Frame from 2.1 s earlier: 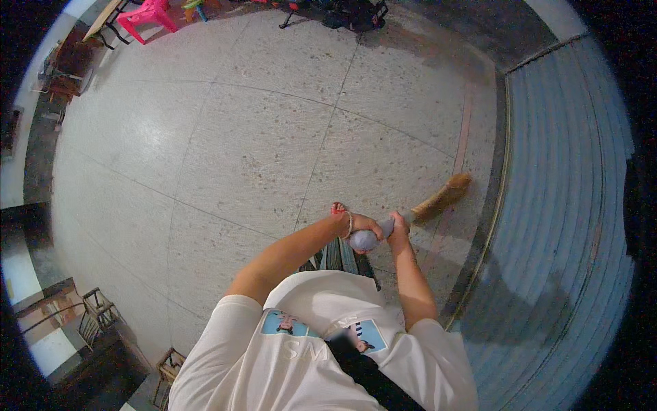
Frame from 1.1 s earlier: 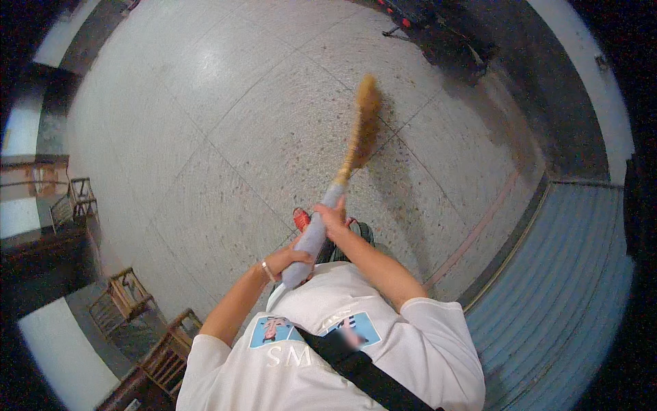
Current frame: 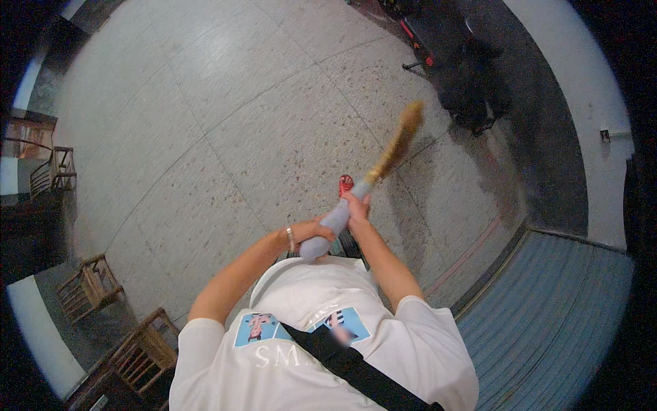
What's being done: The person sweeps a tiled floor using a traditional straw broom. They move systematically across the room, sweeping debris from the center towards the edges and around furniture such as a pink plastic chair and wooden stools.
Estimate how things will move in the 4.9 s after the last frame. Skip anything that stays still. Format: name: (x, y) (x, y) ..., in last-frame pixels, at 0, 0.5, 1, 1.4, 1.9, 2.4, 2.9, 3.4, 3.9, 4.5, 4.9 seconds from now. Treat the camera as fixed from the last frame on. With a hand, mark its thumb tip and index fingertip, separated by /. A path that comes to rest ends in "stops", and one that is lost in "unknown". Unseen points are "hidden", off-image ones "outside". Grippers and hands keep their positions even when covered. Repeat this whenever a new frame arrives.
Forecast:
straw broom with pale wrapped handle: (371, 179) (400, 145) (308, 105) (354, 120) (276, 89) (369, 46) (308, 33) (314, 44) (309, 61) (353, 107) (304, 32)
left hand: (333, 238)/(338, 223) (377, 167)/(376, 172) (329, 163)/(312, 146) (321, 163)/(321, 159) (284, 139)/(274, 129) (359, 57)/(359, 60) (330, 37)/(321, 46) (361, 58)/(335, 68) (378, 57)/(361, 70) (385, 89)/(377, 96) (386, 76)/(387, 82)
right hand: (344, 195)/(361, 191) (374, 158)/(385, 161) (297, 144)/(316, 134) (317, 142)/(329, 149) (268, 125)/(282, 120) (354, 72)/(362, 74) (303, 65)/(313, 65) (318, 71)/(317, 73) (332, 65)/(333, 67) (374, 86)/(367, 90) (329, 29)/(321, 31)

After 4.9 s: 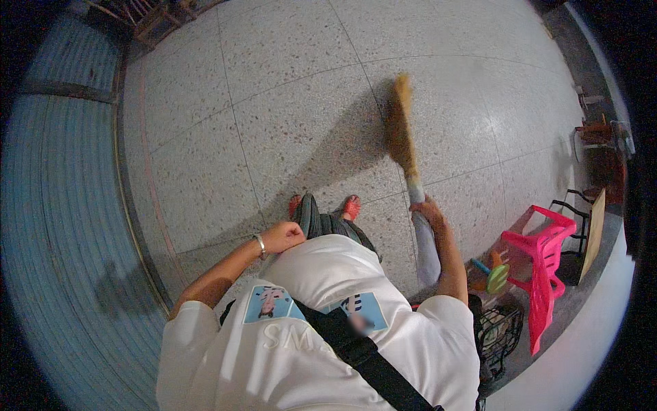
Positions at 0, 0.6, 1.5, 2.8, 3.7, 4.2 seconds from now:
straw broom with pale wrapped handle: (413, 179) (335, 158) (313, 108) (357, 75) (332, 34) (381, 13)
left hand: (303, 239)/(300, 239) (273, 260)/(274, 256) (225, 133)/(239, 111) unknown
right hand: (410, 208)/(412, 200) (350, 189)/(349, 183) (328, 135)/(327, 130) (374, 95)/(368, 93) (346, 47)/(345, 48) (381, 27)/(387, 29)

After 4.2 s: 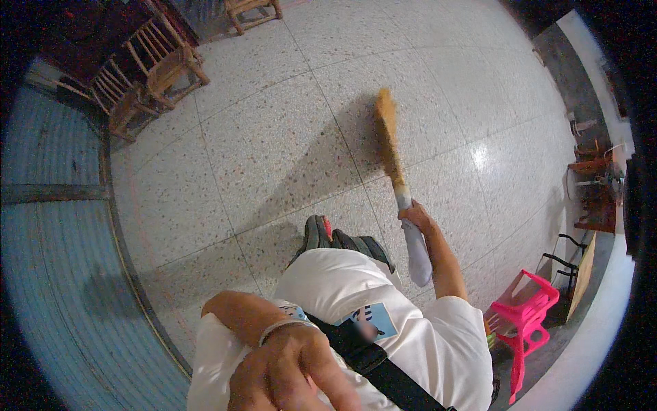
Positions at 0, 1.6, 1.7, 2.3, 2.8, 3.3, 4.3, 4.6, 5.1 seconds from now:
straw broom with pale wrapped handle: (399, 186) (347, 76) (349, 68) (432, 68) (407, 124) (381, 94) (389, 36) (419, 46) (401, 130)
left hand: outside outside outside (407, 12)/(412, 10) (375, 72)/(373, 88) (369, 40)/(367, 52) outside/(363, 3) (369, 12)/(387, 22) (400, 66)/(397, 86)
right hand: (400, 216)/(404, 209) (360, 94)/(356, 93) (360, 88)/(356, 88) (418, 71)/(415, 75) (385, 127)/(382, 135) (369, 94)/(366, 104) (371, 29)/(368, 33) (397, 43)/(398, 54) (390, 123)/(381, 137)

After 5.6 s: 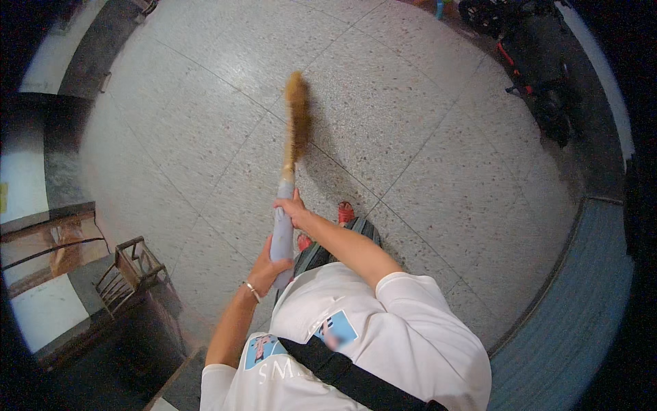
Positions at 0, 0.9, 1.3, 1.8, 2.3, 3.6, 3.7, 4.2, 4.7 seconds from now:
straw broom with pale wrapped handle: (288, 173) (374, 153) (242, 118) (358, 94) (376, 78) (383, 57) (348, 55) (245, 56) (366, 8)
left hand: (292, 264)/(281, 236) (266, 187)/(277, 185) (248, 182)/(245, 168) (295, 138)/(301, 134) (318, 75)/(324, 92) (290, 58)/(299, 71) (275, 66)/(287, 77) (250, 41)/(262, 48) (289, 1)/(297, 11)
right hand: (277, 205)/(296, 188) (345, 165)/(367, 162) (244, 149)/(265, 131) (339, 121)/(358, 118) (345, 105)/(367, 106) (367, 65)/(378, 64) (332, 67)/(346, 63) (250, 64)/(260, 61) (356, 14)/(369, 15)

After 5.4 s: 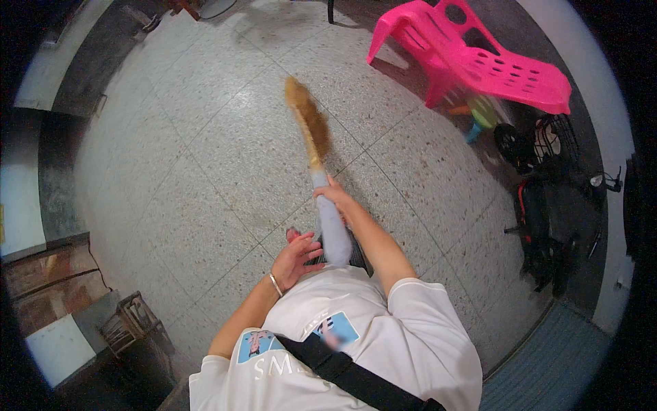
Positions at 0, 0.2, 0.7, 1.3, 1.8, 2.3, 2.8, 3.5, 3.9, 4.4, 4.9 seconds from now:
straw broom with pale wrapped handle: (316, 166) (324, 156) (373, 138) (218, 126) (306, 52) (239, 54) (276, 21) (195, 43) (261, 6) (194, 27) (213, 13)
left hand: (308, 240)/(315, 236) (305, 228)/(313, 225) (276, 192)/(288, 192) (237, 167)/(235, 162) (277, 69)/(286, 75) (258, 50)/(253, 60) (262, 31)/(269, 38) (200, 40)/(201, 48) (199, 26)/(213, 32) (184, 29)/(199, 24) (183, 35)/(194, 35)
right hand: (317, 195)/(328, 177) (332, 182)/(339, 162) (353, 151)/(360, 147) (227, 153)/(243, 135) (300, 80)/(318, 77) (245, 83)/(256, 78) (276, 47)/(288, 44) (205, 63)/(212, 59) (251, 17)/(260, 15) (203, 45)/(212, 40) (213, 18)/(219, 16)

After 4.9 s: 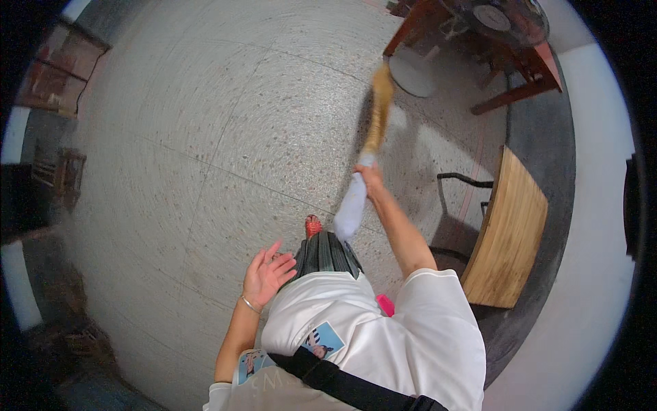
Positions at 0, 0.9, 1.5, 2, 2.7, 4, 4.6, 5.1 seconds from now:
straw broom with pale wrapped handle: (369, 153) (276, 153) (269, 267) (296, 210) (254, 307) (269, 176) (194, 291) (183, 253)
left hand: (263, 251)/(280, 244) (259, 265)/(273, 256) (278, 285)/(287, 287) (280, 307)/(288, 307) (274, 330)/(281, 323) (306, 370)/(304, 371) (261, 370)/(258, 370) (236, 371)/(234, 369)
right hand: (354, 168)/(366, 162) (306, 181)/(301, 168) (307, 272)/(300, 262) (328, 224)/(324, 207) (279, 307)/(272, 295) (297, 190)/(291, 178) (213, 289)/(210, 281) (200, 261)/(199, 250)

